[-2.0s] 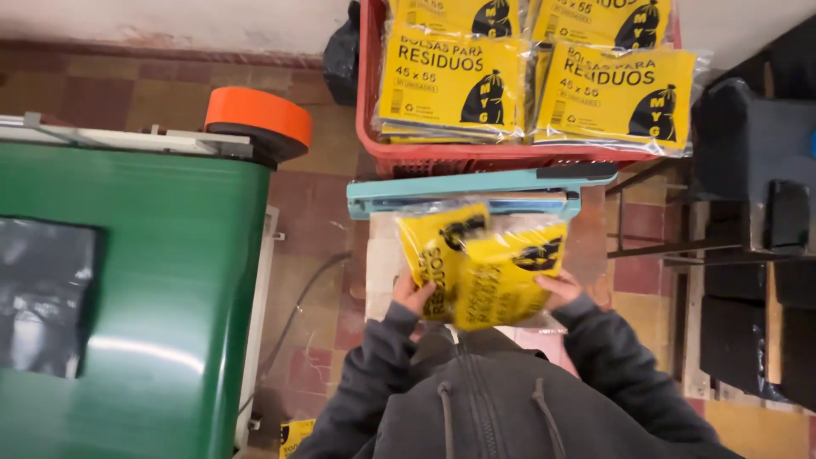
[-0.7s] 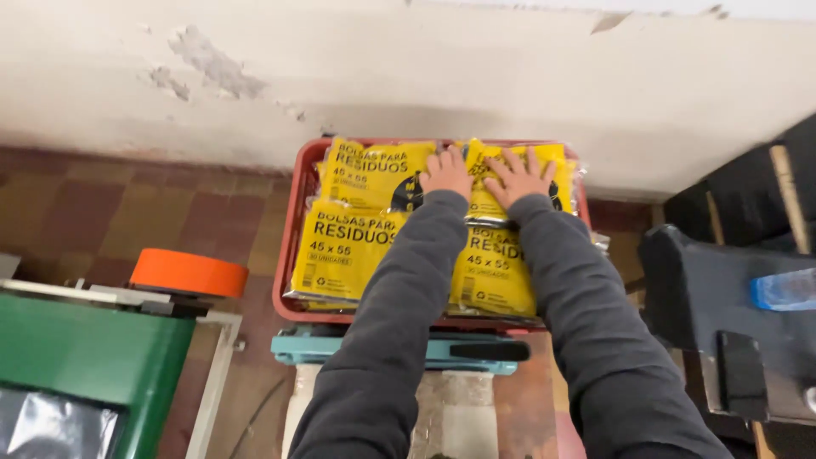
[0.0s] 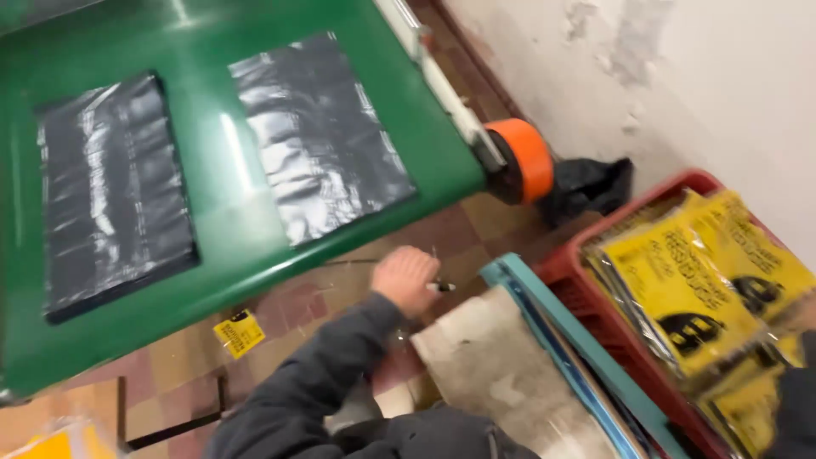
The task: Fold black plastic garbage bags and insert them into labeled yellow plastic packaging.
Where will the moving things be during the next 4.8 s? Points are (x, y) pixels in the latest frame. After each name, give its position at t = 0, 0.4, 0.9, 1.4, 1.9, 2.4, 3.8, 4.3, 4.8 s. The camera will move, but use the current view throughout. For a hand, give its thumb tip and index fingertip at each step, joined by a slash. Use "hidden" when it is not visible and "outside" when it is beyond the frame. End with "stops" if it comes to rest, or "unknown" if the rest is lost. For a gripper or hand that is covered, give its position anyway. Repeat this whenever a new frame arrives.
stack of black garbage bags: (321, 138) (349, 136) (347, 134) (342, 160) (334, 167) (333, 172) (352, 162) (343, 158) (343, 158)
stack of black garbage bags: (115, 194) (115, 194) (115, 194) (115, 194) (115, 194) (115, 194) (115, 194) (114, 181) (146, 193)
left hand: (439, 292)/(437, 262) (321, 257)/(311, 219) (316, 238)/(302, 215) (255, 143)/(255, 144) (259, 150)/(257, 157) (262, 167)/(259, 163) (290, 150)/(282, 143) (161, 273)/(134, 245) (75, 291)/(77, 281)

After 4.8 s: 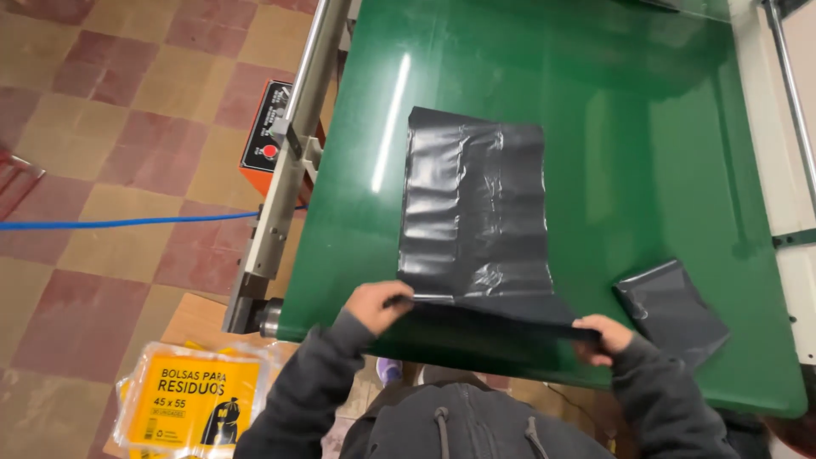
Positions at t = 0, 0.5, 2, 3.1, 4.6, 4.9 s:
stack of black garbage bags: (478, 223) (469, 209) (479, 252) (482, 285) (544, 335) (513, 333)
yellow labeled plastic sleeve: (195, 400) (195, 400) (195, 400) (195, 400) (433, 237) (434, 233)
left hand: (405, 304)/(409, 293) (407, 202)/(398, 203) (442, 298)/(436, 295) (340, 367)/(334, 365) (466, 290)/(459, 278) (464, 274)/(459, 273)
right hand: (574, 315)/(592, 349) (530, 155)/(540, 134) (460, 308)/(460, 277) (498, 273)/(502, 267) (571, 337)/(560, 316) (543, 334)/(535, 312)

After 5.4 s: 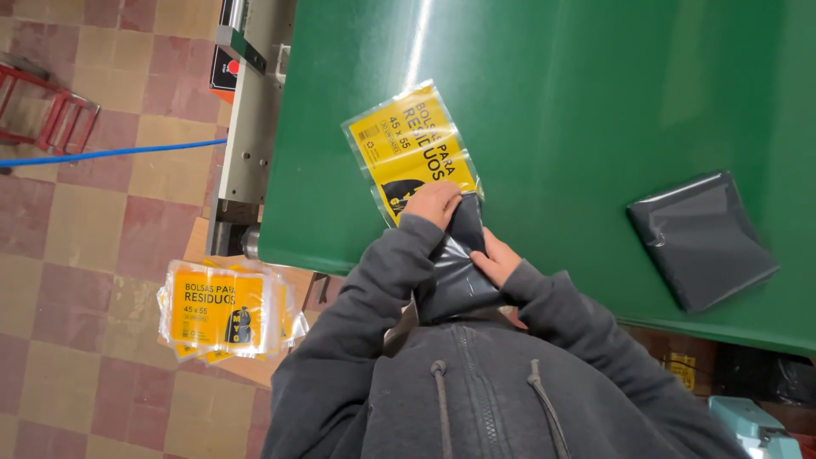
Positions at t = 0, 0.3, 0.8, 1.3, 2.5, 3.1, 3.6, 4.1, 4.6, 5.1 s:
stack of black garbage bags: (702, 241) (702, 241) (702, 241) (702, 241) hidden (678, 231) (705, 239) (636, 287) (604, 269) (617, 272)
stack of black garbage bags: (455, 261) (460, 272) (449, 250) (469, 293) hidden hidden hidden hidden hidden hidden
yellow labeled plastic sleeve: (411, 156) (413, 161) (416, 155) (451, 221) (397, 219) stops
yellow labeled plastic sleeve: (222, 310) (222, 310) (222, 310) (222, 310) (217, 308) (329, 180) (600, 168) (580, 159) (580, 148) (596, 154)
left hand: (459, 200)/(458, 192) (459, 226)/(460, 213) (389, 225)/(382, 221) (416, 293)/(414, 288) (258, 312)/(257, 309) (390, 205)/(393, 201) (590, 231)/(586, 216) (588, 219)/(585, 213) (603, 213)/(606, 202) (577, 235)/(569, 223)
right hand: (472, 255)/(472, 223) (469, 236)/(476, 219) (476, 193)/(479, 203) (512, 261)/(518, 273) (520, 212)/(520, 221) (686, 254)/(735, 220) (709, 265)/(724, 266) (639, 318)/(654, 284) (596, 279)/(614, 243) (624, 240)/(630, 232)

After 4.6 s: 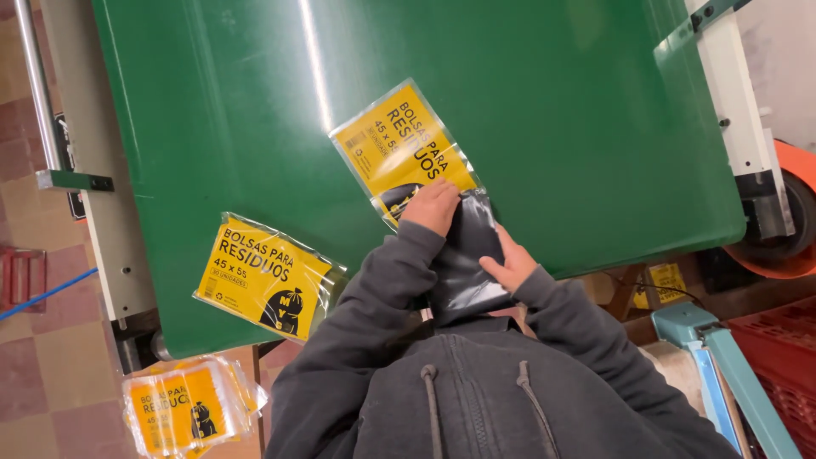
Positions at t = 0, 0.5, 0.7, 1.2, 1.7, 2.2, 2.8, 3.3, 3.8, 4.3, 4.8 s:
stack of black garbage bags: (469, 259) (467, 263) (454, 258) (454, 262) (432, 292) hidden hidden hidden hidden hidden hidden
yellow labeled plastic sleeve: (268, 277) (268, 277) (268, 277) (268, 277) (268, 277) (268, 277) hidden hidden hidden hidden outside
yellow labeled plastic sleeve: (403, 156) (417, 156) (414, 160) (420, 173) (427, 246) (130, 296) (244, 287) (245, 278) outside outside (615, 450)
left hand: (458, 202)/(458, 191) (431, 238)/(418, 230) (398, 234)/(386, 234) (405, 250)/(401, 245) (402, 294)/(395, 287) (143, 352)/(126, 354) (281, 275)/(228, 250) (304, 277)/(240, 247) (381, 405)/(349, 376) outside (636, 396)/(630, 392)
right hand: (481, 263)/(488, 222) (491, 218)/(498, 206) (482, 202)/(482, 202) (495, 215)/(496, 222) (534, 212)/(532, 228) (249, 213)/(258, 229) (351, 256)/(359, 256) (340, 262)/(346, 263) outside outside outside

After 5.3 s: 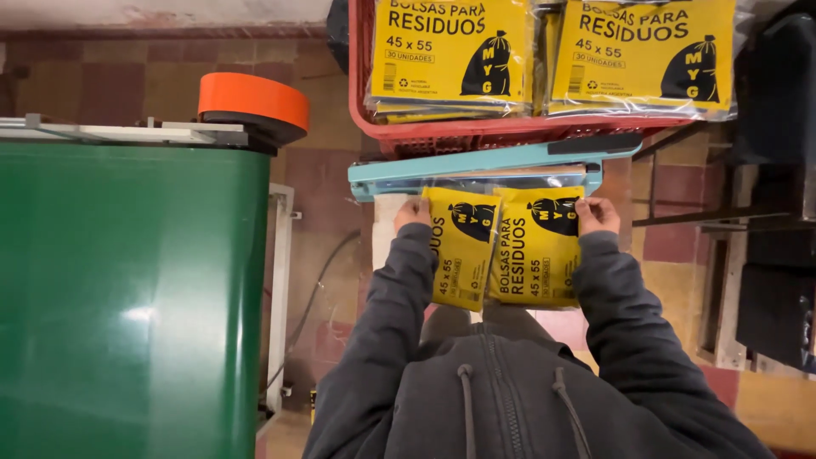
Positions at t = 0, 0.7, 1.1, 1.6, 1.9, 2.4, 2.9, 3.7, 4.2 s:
yellow labeled plastic sleeve: (538, 246) (535, 232) (541, 221) stops
yellow labeled plastic sleeve: (459, 249) (450, 231) (446, 221) stops
light blue heat sealer arm: (495, 158) (495, 158) (495, 158) (495, 158) (495, 158) (494, 157) (488, 165) (488, 175) (487, 175)
left hand: (424, 198)/(420, 203) (409, 182)/(405, 190) (450, 199)/(431, 188) (494, 219)/(469, 176) (504, 220)/(481, 174) (546, 220)/(546, 178) (544, 216)/(543, 178) (488, 223)/(465, 186) (505, 225)/(484, 189)
right hand: (579, 200)/(583, 200) (577, 178)/(581, 183) (535, 205)/(551, 178) (500, 217)/(507, 176) (508, 204)/(515, 167) (534, 141)/(536, 133) (530, 152)/(528, 142) stops

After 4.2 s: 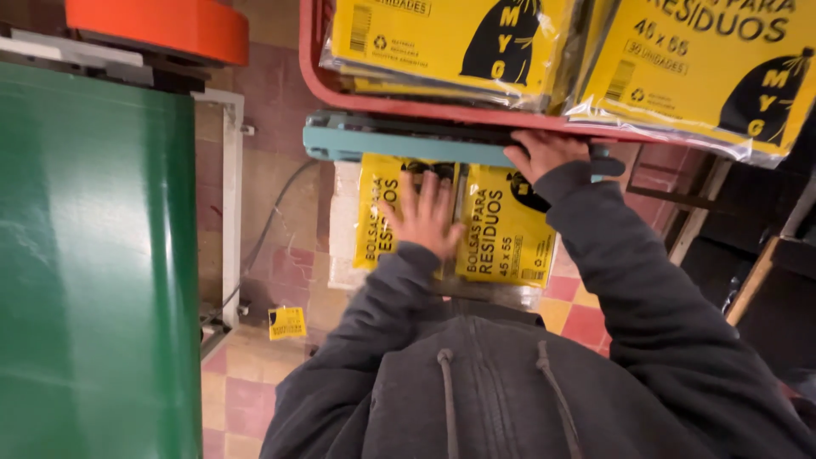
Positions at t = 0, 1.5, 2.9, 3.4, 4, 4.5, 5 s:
yellow labeled plastic sleeve: (506, 227) (506, 227) (575, 108) outside (795, 57) (754, 116) hidden
yellow labeled plastic sleeve: (405, 214) (405, 218) (472, 38) outside outside outside hidden
stack of black garbage bags: hidden hidden (49, 212) (49, 212) (49, 212) (49, 212) (73, 161)
left hand: (470, 228)/(453, 186) (401, 221)/(356, 188) (445, 95)/(460, 60) outside outside (342, 198)/(302, 173) (188, 337)/(126, 336)
right hand: (508, 151)/(517, 134) (510, 164)/(514, 150) (609, 145)/(631, 106) (800, 16)/outside (688, 103)/(701, 57) (561, 138)/(555, 133) (128, 207)/(118, 161)

